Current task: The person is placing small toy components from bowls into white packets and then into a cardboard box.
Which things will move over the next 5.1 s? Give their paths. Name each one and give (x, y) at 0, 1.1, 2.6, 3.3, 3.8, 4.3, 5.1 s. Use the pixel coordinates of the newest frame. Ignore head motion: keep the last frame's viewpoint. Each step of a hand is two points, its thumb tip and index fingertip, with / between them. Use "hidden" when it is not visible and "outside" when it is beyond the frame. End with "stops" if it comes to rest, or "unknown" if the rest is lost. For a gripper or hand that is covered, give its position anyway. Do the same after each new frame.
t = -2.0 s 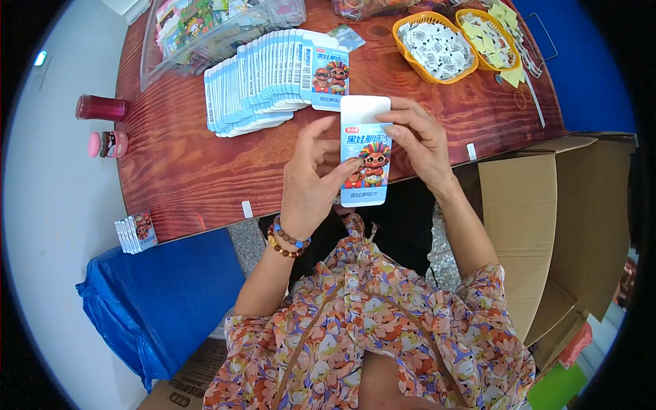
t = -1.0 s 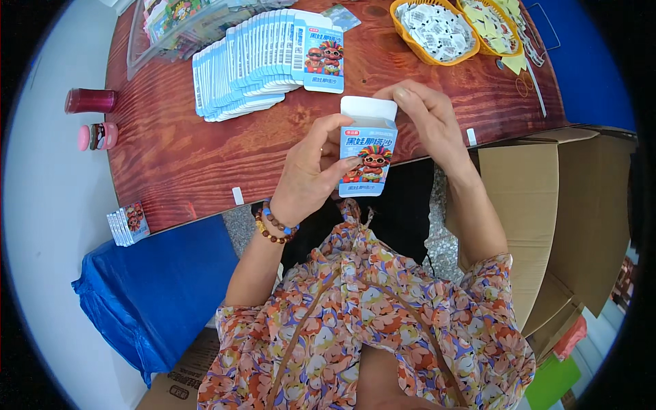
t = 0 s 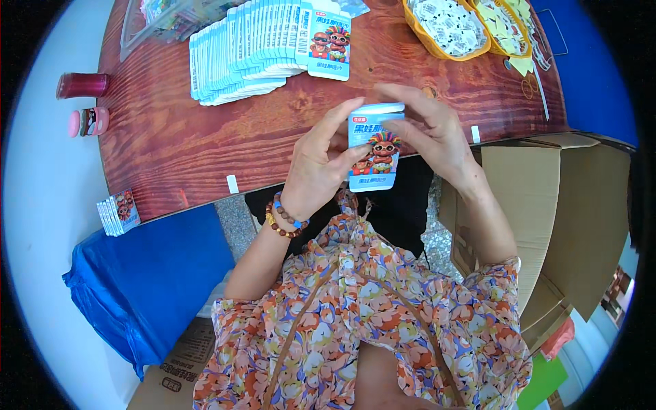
blue cartoon-printed box: (374, 149) (377, 153) (306, 114) (289, 74) (334, 80) (343, 60) (358, 95)
blue and white lettered card: hidden hidden hidden outside (372, 33) (342, 54) (359, 90)
left hand: (365, 150)/(358, 98) (371, 154)/(368, 105) (326, 139)/(274, 88) (309, 101)/(256, 63) (351, 105)/(303, 52) (347, 92)/(301, 39) (365, 124)/(330, 59)
right hand: (390, 124)/(379, 98) (398, 135)/(386, 111) outside outside (399, 25)/(407, 29) (389, 40)/(389, 17) outside

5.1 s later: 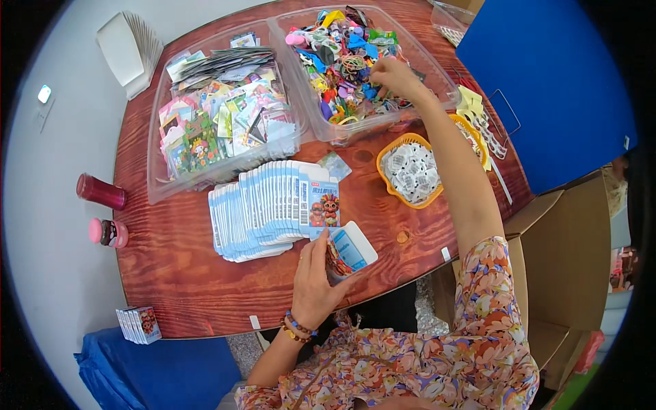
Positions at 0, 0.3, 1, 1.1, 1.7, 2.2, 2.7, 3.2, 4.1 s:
blue cartoon-printed box: (347, 253) (348, 250) (350, 243) (350, 250) (349, 249) (342, 234) (359, 239) (353, 243) (360, 239)
blue and white lettered card: (347, 249) (347, 246) (349, 240) (350, 245) (350, 246) (341, 231) (360, 235) stops
small pink ring toy: hidden hidden hidden hidden hidden (384, 101) (371, 226) (365, 247) hidden
left hand: (355, 272)/(324, 228) (357, 270)/(326, 224) (359, 266)/(328, 222) (358, 269)/(328, 226) (356, 270)/(326, 224) (353, 257)/(322, 221) (362, 260)/(331, 221) (360, 264)/(324, 226) (357, 260)/(330, 221)
right hand: (371, 77)/(372, 78) (357, 62)/(358, 64) (377, 66)/(381, 72) (376, 71)/(382, 76) (381, 85)/(394, 89) (386, 100)/(391, 110) (376, 231)/(381, 234) (368, 242)/(369, 242) (430, 169)/(425, 166)

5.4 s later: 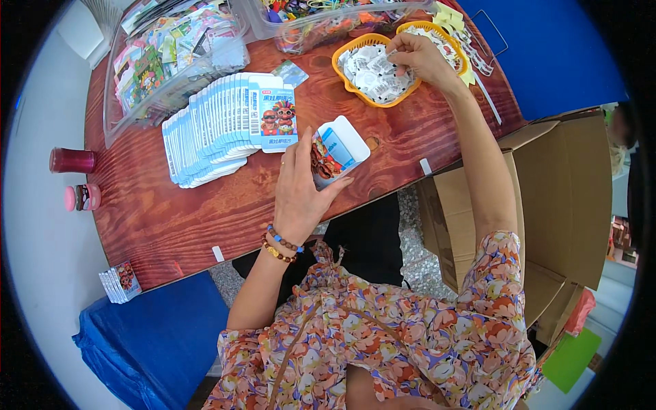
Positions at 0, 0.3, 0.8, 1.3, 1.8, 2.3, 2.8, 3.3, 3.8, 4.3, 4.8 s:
blue cartoon-printed box: (336, 152) (336, 153) (340, 152) (340, 127) (341, 130) (346, 144) (338, 142) (330, 142) (347, 169) (336, 177) (335, 181)
blue and white lettered card: (336, 148) (337, 149) (340, 148) (341, 118) (340, 123) (344, 140) (340, 135) (333, 132) (347, 159) hidden hidden
small white sachet: hidden hidden (400, 56) (353, 103) hidden hidden hidden hidden hidden hidden hidden
small yellow paper slip: hidden hidden hidden hidden hidden (430, 57) (392, 68) (370, 117) (347, 167) hidden hidden
left hand: (346, 180)/(308, 128) (346, 181)/(309, 130) (348, 181)/(312, 128) (349, 154)/(310, 106) (347, 156)/(309, 111) (353, 170)/(319, 123) (349, 168)/(312, 122) (348, 163)/(300, 121) (333, 183)/(318, 159) (319, 192)/(325, 172) (318, 189)/(322, 170)
right hand: (387, 55)/(387, 54) (390, 52)/(392, 53) (392, 53)/(390, 49) (361, 94)/(350, 95) (367, 69)/(364, 60) (430, 57)/(438, 51) (406, 59)/(404, 61) (364, 147)/(371, 127) (366, 169)/(366, 139) (357, 183)/(350, 168) (355, 184)/(351, 171)

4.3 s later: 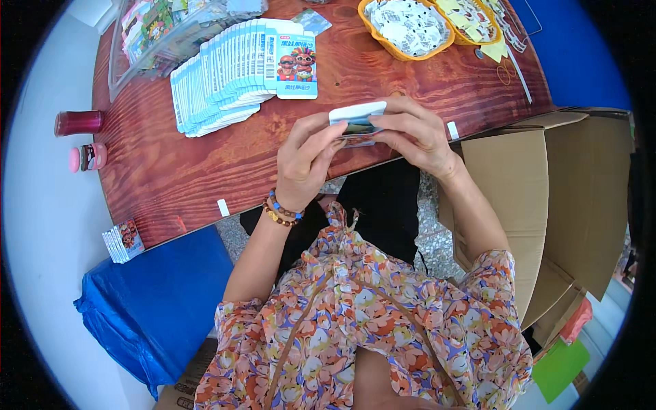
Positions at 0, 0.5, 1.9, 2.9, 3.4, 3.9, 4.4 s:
blue cartoon-printed box: (358, 124) (357, 128) (352, 121) (341, 136) (139, 225) (137, 226) (132, 236)
left hand: (337, 145)/(345, 121) (336, 141)/(341, 118) (341, 122)/(345, 90) (334, 138)/(334, 116) (146, 222)/(126, 212) (133, 230)/(116, 223) (233, 158)/(222, 138)
right hand: (379, 138)/(373, 119) (378, 137)/(374, 122) (376, 120)/(359, 97) (362, 129)/(349, 111) (270, 157)/(257, 150) (288, 154)/(276, 149) (310, 98)/(298, 72)

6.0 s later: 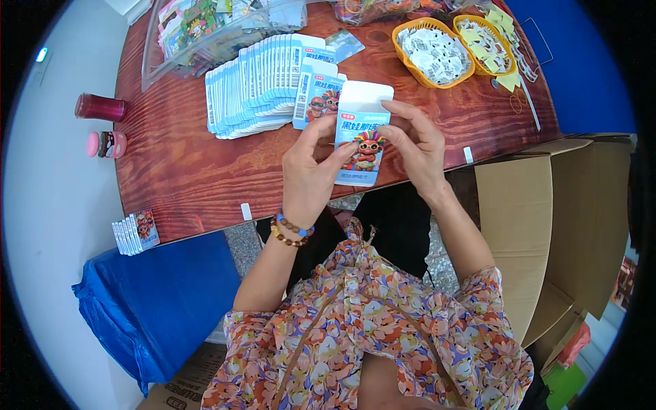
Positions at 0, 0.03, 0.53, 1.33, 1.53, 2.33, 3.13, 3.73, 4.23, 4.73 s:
blue cartoon-printed box: (361, 140) (361, 143) (366, 163) (366, 181) (365, 183) (370, 183) (333, 127) (268, 140) (285, 118) (332, 118)
pale blue scalloped card: hidden hidden hidden hidden hidden hidden hidden (286, 3) outside (361, 107)
left hand: (358, 145)/(334, 116) (357, 147)/(334, 116) (358, 169)/(350, 129) (361, 179)/(346, 138) (359, 182)/(344, 134) (367, 178)/(360, 144) (355, 150)/(299, 99) (309, 158)/(263, 125) (319, 142)/(271, 108) (350, 140)/(314, 88)
right hand: (383, 130)/(383, 103) (385, 131)/(383, 104) (387, 144)/(383, 130) (385, 143)/(371, 137) (387, 148)/(371, 139) (391, 157)/(378, 140) (345, 117)/(335, 122) (288, 4)/outside outside (377, 88)/(391, 91)

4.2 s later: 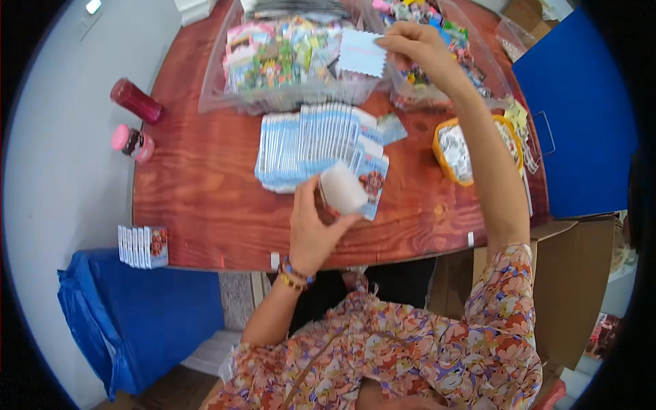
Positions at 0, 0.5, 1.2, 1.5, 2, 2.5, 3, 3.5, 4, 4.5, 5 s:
blue cartoon-printed box: (340, 192) (375, 198) (404, 212) (408, 215) (411, 209) (410, 210) (413, 208) (424, 194) (430, 186) (422, 185) (409, 180)
pale blue scalloped card: (362, 52) (406, 198) (400, 210) hidden hidden hidden hidden hidden hidden hidden hidden
small white sachet: hidden hidden hidden hidden hidden hidden hidden (466, 150) (453, 171) (424, 191) (412, 186)
left hand: (358, 216)/(322, 175) (380, 217)/(366, 170) (403, 233)/(389, 189) (410, 238)/(398, 194) (411, 234)/(402, 188) (412, 234)/(400, 188) (414, 233)/(403, 186) (424, 219)/(416, 173) (426, 207)/(419, 162) (422, 208)/(413, 166) (414, 201)/(396, 158)
right hand: (376, 47)/(385, 58) (422, 186)/(430, 189) (467, 143)/(472, 142) (449, 143)/(452, 138) (454, 152)/(457, 150) (453, 155)/(456, 154) (451, 156)/(456, 155) (466, 146)/(463, 150) (455, 173)/(461, 181) (455, 155)/(459, 162) (462, 111)/(464, 109)

